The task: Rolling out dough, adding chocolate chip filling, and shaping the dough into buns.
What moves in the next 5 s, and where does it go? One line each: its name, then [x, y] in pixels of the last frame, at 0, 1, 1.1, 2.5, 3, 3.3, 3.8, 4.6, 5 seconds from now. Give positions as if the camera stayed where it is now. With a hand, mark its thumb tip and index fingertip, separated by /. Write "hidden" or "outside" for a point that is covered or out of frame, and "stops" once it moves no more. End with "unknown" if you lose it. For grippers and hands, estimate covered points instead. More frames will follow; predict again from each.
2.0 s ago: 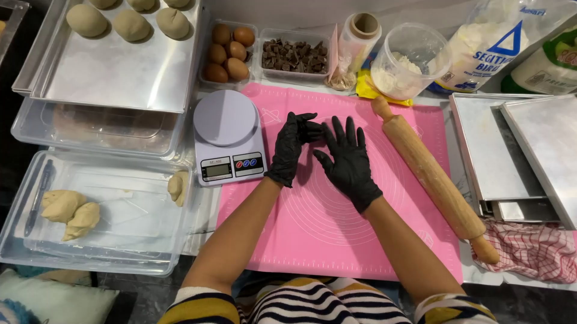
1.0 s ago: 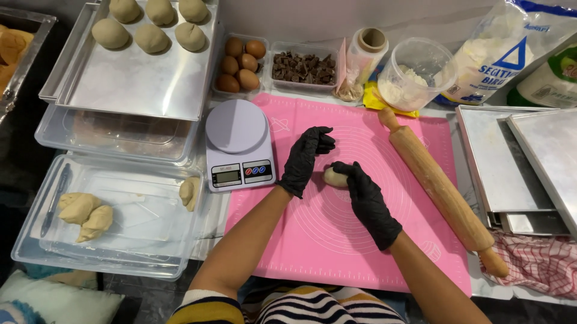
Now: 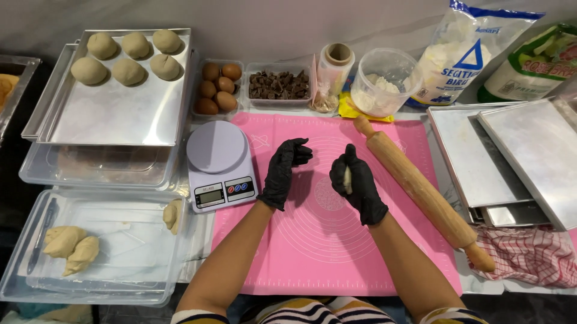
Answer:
piece of dough: [348, 180] [332, 187] stops
wooden rolling pin: [421, 191] [382, 184] [356, 198] [337, 174] [339, 174] [343, 199] [345, 182] [343, 168] [346, 185]
left hand: [289, 144]/[304, 139] [288, 142]/[294, 134] [255, 139]/[265, 129] [328, 165]/[324, 145] [329, 158]/[322, 136] [334, 200]/[332, 167] [336, 170]/[325, 140] [325, 143]/[314, 108] [333, 170]/[321, 137]
right hand: [349, 147]/[339, 173] [364, 194]/[381, 148] [340, 214]/[347, 167] [331, 152]/[331, 137] [332, 153]/[332, 131] [338, 198]/[343, 164] [336, 165]/[338, 137] [336, 136]/[342, 114] [340, 167]/[341, 141]

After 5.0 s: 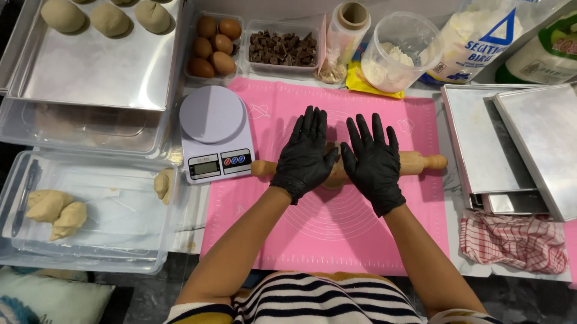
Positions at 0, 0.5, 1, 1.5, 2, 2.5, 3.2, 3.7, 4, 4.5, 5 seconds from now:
piece of dough: [335, 174] [335, 174] [326, 166] [344, 180] stops
wooden rolling pin: [349, 166] [360, 191] [488, 201] [441, 190] [356, 178] [347, 166] [349, 176] [350, 170] [353, 196] [349, 159] [353, 214]
left hand: [336, 148]/[326, 112] [327, 154]/[330, 137] [338, 159]/[331, 145] [331, 172]/[326, 149] [350, 151]/[342, 148] [346, 140]/[343, 112] [345, 154]/[338, 120] [341, 141]/[331, 105] [341, 189]/[339, 154] [339, 130]/[337, 96] [346, 230]/[343, 191]
right hand: [344, 145]/[348, 118] [356, 205]/[355, 172] [468, 236]/[499, 208] [428, 214]/[452, 173] [356, 186]/[353, 154] [357, 137]/[358, 114] [361, 156]/[360, 128] [358, 145]/[359, 123] [362, 204]/[376, 171] [360, 125]/[363, 103] [362, 233]/[369, 204]

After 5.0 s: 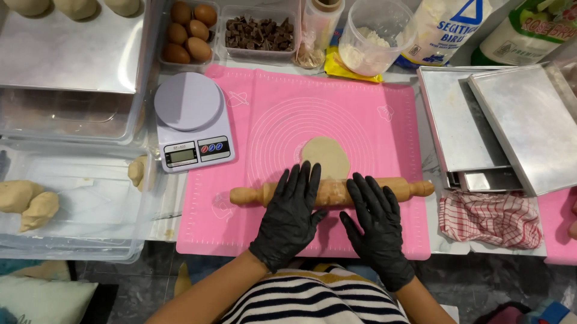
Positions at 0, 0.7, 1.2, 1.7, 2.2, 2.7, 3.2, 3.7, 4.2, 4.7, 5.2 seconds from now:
piece of dough: [325, 160] [321, 166] [343, 154] [318, 156] stops
wooden rolling pin: [332, 193] [340, 219] [342, 216] [345, 186] [330, 149] [330, 167] [328, 174] [329, 173] [329, 149] [331, 177] [333, 145]
left hand: [326, 209]/[320, 169] [331, 152]/[321, 136] [349, 145]/[351, 140] [305, 179]/[299, 154] [317, 141]/[303, 137] [318, 166]/[323, 135] [240, 159]/[234, 123] [225, 154]/[227, 125] [302, 130]/[299, 108] [303, 194]/[306, 158] [306, 121]/[300, 101]
right hand: [342, 213]/[348, 181] [358, 231]/[362, 202] [359, 226]/[360, 197] [360, 206]/[362, 166] [349, 114]/[350, 105] [360, 151]/[353, 123] [360, 161]/[353, 137] [356, 158]/[350, 139] [342, 119]/[349, 96] [354, 171]/[357, 141] [347, 113]/[351, 100]

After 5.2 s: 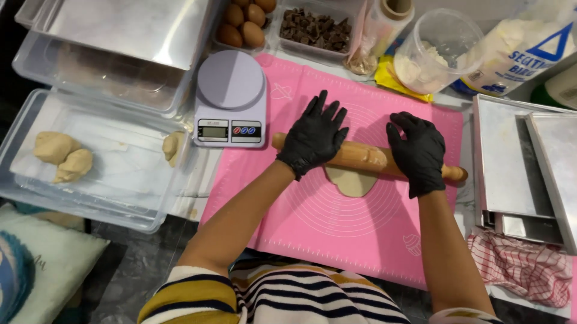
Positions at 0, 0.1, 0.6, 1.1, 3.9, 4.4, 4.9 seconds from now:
wooden rolling pin: [368, 158] [368, 162] [368, 177] [365, 175] [369, 173] [370, 163] [374, 173]
left hand: [347, 130]/[345, 109] [348, 144]/[347, 121] [197, 268]/[205, 275] [148, 166]/[153, 170] unknown
right hand: [389, 128]/[395, 116] [389, 136]/[394, 124] [398, 159]/[389, 153] [399, 158]/[390, 146] [401, 153]/[395, 154] [395, 138]/[396, 148] [388, 152]/[385, 136]

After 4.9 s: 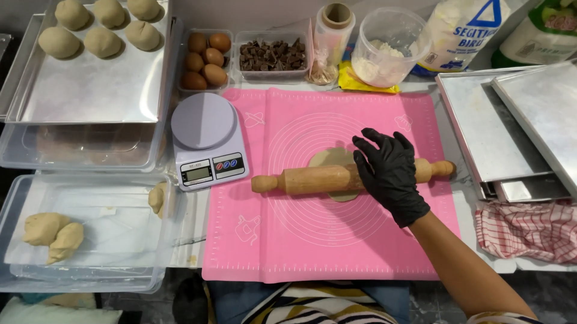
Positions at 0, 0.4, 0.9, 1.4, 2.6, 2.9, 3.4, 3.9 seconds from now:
wooden rolling pin: [353, 176] [352, 162] [350, 162] [354, 181] [359, 176] [366, 161] [407, 159] [403, 163]
left hand: [201, 284]/[202, 297] [292, 244]/[289, 223] [337, 138]/[330, 110] [345, 180]/[341, 147] [358, 142]/[355, 127] [379, 116]/[372, 109] [334, 139]/[324, 136] [349, 168]/[339, 155]
right hand: [361, 152]/[354, 138] [344, 134]/[348, 107] [350, 127]/[351, 112] [361, 166]/[357, 136] [361, 191]/[367, 157] [365, 182]/[374, 140] [392, 182]/[412, 152] [396, 177]/[414, 153]

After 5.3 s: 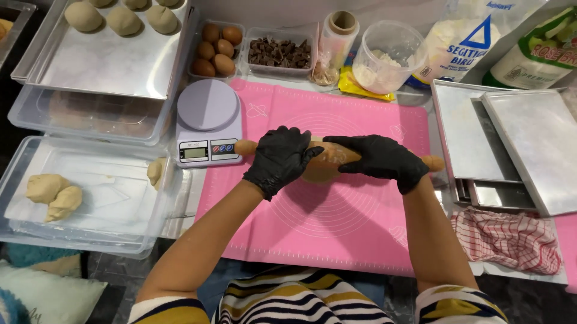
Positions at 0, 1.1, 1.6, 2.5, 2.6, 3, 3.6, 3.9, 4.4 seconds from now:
wooden rolling pin: [338, 156] [328, 162] [330, 176] [326, 167] [322, 156] [333, 183] [333, 170] [341, 197] [339, 165]
left hand: [319, 148]/[308, 133] [332, 165]/[328, 130] [337, 186]/[330, 143] [314, 163]/[301, 129] [307, 142]/[298, 115] [328, 202]/[318, 155] [321, 179]/[309, 142] [318, 218]/[328, 185] [335, 137]/[325, 127]
right hand: [339, 169]/[325, 137] [342, 139]/[337, 114] [348, 159]/[347, 131] [343, 144]/[347, 120] [334, 124]/[338, 104] [353, 170]/[360, 136] [345, 153]/[348, 125] [356, 207]/[366, 165] [354, 200]/[366, 160]

